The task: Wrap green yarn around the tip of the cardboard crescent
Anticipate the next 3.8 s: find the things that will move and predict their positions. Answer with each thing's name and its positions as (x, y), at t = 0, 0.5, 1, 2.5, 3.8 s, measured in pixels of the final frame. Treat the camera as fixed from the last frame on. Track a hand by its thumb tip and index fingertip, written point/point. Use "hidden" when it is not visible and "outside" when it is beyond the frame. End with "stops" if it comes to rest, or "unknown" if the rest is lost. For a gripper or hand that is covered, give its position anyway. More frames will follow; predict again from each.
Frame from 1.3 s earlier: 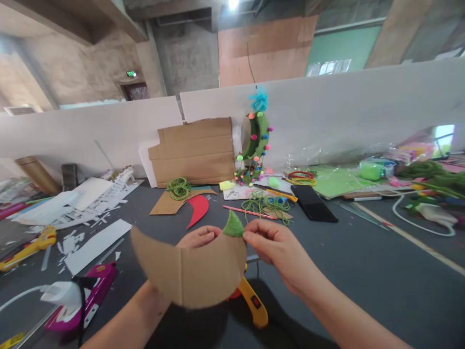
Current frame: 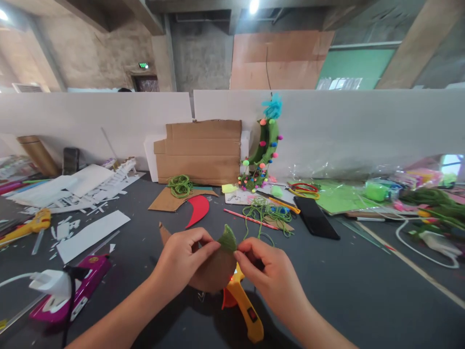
brown cardboard crescent: (213, 271) (220, 269) (219, 276) (184, 269) (186, 264)
yellow hot glue gun: (239, 293) (239, 293) (239, 293) (239, 293) (258, 237)
left hand: (217, 242)/(213, 254) (222, 251)/(216, 250) (224, 256)/(216, 252) (202, 233)/(190, 237) (202, 228)/(190, 232)
right hand: (237, 252)/(240, 266) (235, 257)/(238, 273) (235, 259)/(235, 272) (257, 231)/(251, 232) (243, 246)/(240, 243)

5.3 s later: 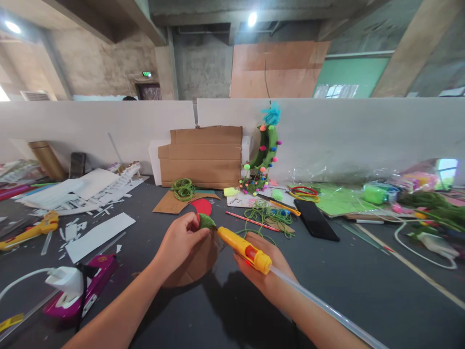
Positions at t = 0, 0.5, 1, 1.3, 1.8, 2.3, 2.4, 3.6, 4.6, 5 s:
brown cardboard crescent: (196, 264) (196, 264) (196, 263) (196, 263) (196, 263) (196, 263) (196, 262) (185, 245) (206, 291) (208, 288)
yellow hot glue gun: (245, 250) (245, 250) (245, 250) (245, 250) (248, 247) (245, 250) (246, 249) (228, 270) (243, 286) (243, 286)
green yarn strand: (247, 226) (247, 226) (247, 226) (247, 226) (247, 226) (247, 226) (247, 226) (247, 226) (236, 252) (236, 254)
left hand: (207, 228)/(196, 233) (208, 228)/(196, 232) (208, 228)/(197, 232) (208, 229)/(196, 232) (207, 228)/(196, 232) (208, 228)/(196, 233) (208, 227)/(196, 232) (193, 213)/(183, 219) (221, 254)/(209, 254) (223, 250)/(211, 255)
right hand: (237, 251)/(248, 263) (236, 252)/(247, 264) (237, 251)/(247, 264) (237, 252)/(247, 264) (238, 250)/(248, 262) (237, 253)/(248, 265) (237, 252)/(248, 264) (230, 280)/(240, 291) (239, 254)/(234, 259) (237, 252)/(238, 261)

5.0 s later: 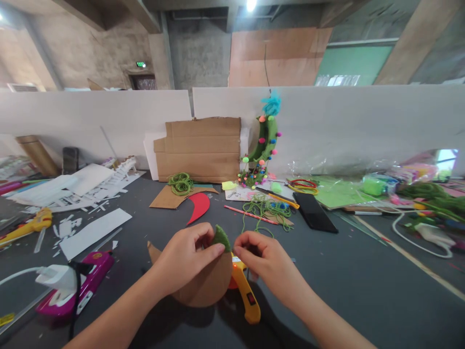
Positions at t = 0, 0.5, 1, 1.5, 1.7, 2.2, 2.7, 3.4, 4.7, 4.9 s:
brown cardboard crescent: (206, 284) (212, 284) (224, 267) (241, 286) (240, 283) (241, 288) (242, 306) (242, 306) (243, 292) (244, 292)
green yarn strand: (234, 248) (235, 250) (238, 258) (241, 253) (241, 249) (240, 247) (238, 255) (238, 255) (245, 234) (244, 236)
left hand: (221, 244)/(208, 251) (226, 244)/(215, 249) (232, 282)/(235, 252) (229, 267)/(241, 241) (227, 266)/(243, 240) (224, 259)/(238, 240) (227, 249)/(228, 243) (228, 253)/(230, 245) (213, 224)/(205, 243) (221, 231)/(217, 231)
right hand: (236, 247)/(236, 256) (237, 247)/(237, 256) (238, 261)/(242, 270) (245, 253)/(244, 263) (244, 252)/(246, 261) (241, 249)/(239, 258) (239, 256)/(245, 268) (240, 259)/(245, 269) (243, 244)/(249, 256) (242, 246)/(248, 257)

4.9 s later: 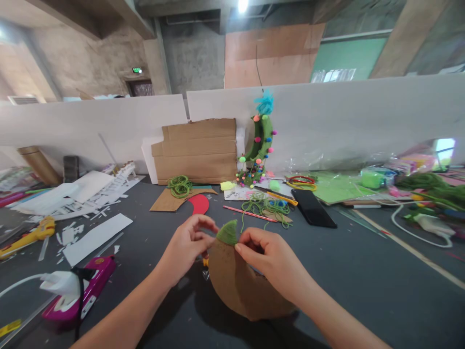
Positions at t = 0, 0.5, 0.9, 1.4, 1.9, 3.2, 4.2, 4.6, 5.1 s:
brown cardboard crescent: (240, 289) (241, 297) (241, 298) (228, 283) (230, 296) (238, 311) (239, 307) (226, 312) (214, 313)
green yarn strand: (240, 235) (235, 246) (234, 250) (227, 247) (240, 234) (229, 253) (238, 255) (229, 259) (234, 250)
left hand: (217, 231)/(213, 231) (222, 242)/(222, 237) (221, 248)/(224, 244) (210, 235)/(214, 228) (208, 235)/(211, 227) (217, 249)/(220, 244) (227, 253)/(235, 241) (221, 242)/(238, 239) (217, 241)/(235, 237)
right hand: (238, 244)/(244, 255) (237, 250)/(240, 263) (235, 253)/(237, 266) (234, 255)/(232, 251) (255, 227)/(259, 238) (239, 269)/(224, 239) (235, 258)/(238, 266) (229, 259)/(231, 268) (234, 251)/(237, 257)

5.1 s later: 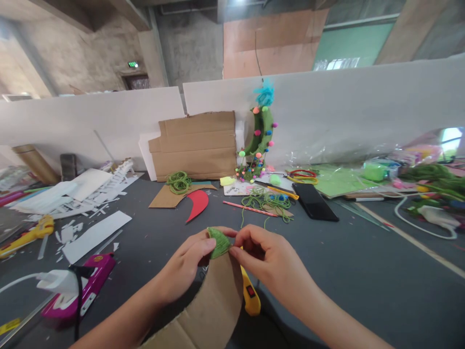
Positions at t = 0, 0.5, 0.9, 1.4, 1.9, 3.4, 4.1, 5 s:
brown cardboard crescent: (213, 310) (215, 297) (211, 297) (205, 278) (184, 241) (193, 259) (194, 262) (194, 263)
yellow hot glue gun: (248, 291) (248, 291) (248, 291) (248, 291) (230, 267) (239, 227) stops
green yarn strand: (232, 247) (239, 240) (234, 240) (234, 230) (227, 232) stops
left hand: (215, 238)/(234, 232) (224, 251)/(229, 256) (222, 249)/(224, 257) (210, 231)/(210, 240) (186, 207)/(184, 215) (198, 217)/(194, 225) stops
right hand: (233, 247)/(236, 253) (239, 242)/(240, 249) (236, 244)/(237, 249) (246, 230)/(243, 233) (235, 280)/(252, 283) (231, 238)/(229, 234) (229, 239)/(231, 240) (231, 237)/(232, 238)

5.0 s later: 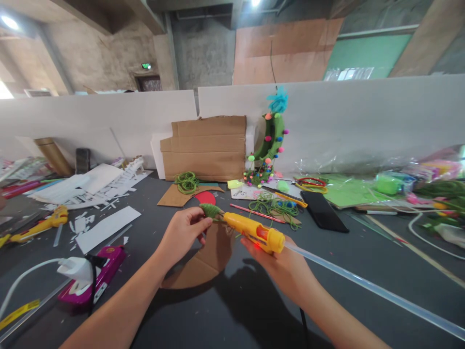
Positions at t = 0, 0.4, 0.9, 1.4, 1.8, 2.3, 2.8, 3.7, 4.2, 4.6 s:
brown cardboard crescent: (206, 262) (200, 247) (187, 231) (213, 273) (212, 277) (216, 278) (218, 277) (231, 262) (243, 285) (239, 288)
yellow hot glue gun: (254, 233) (274, 217) (240, 262) (254, 277) stops
green yarn strand: (251, 213) (251, 213) (251, 213) (238, 249) (241, 246) (245, 242) (245, 239) (251, 234) (245, 240) (241, 246)
left hand: (213, 219)/(207, 228) (203, 211)/(201, 219) (190, 201)/(188, 208) (220, 234)/(217, 244) (222, 239)/(224, 247) (224, 240)/(230, 244) (227, 236)/(236, 239) (234, 275)/(243, 234) (235, 241)/(238, 229) (229, 233)/(227, 238)
right hand: (243, 239)/(242, 241) (260, 232)/(254, 224) (244, 262)/(258, 281) (242, 251)/(239, 223) (245, 245)/(245, 251) (249, 243)/(245, 248) (248, 242)/(240, 246) (251, 249)/(249, 254) (249, 244)/(245, 249) (244, 250)/(241, 257)

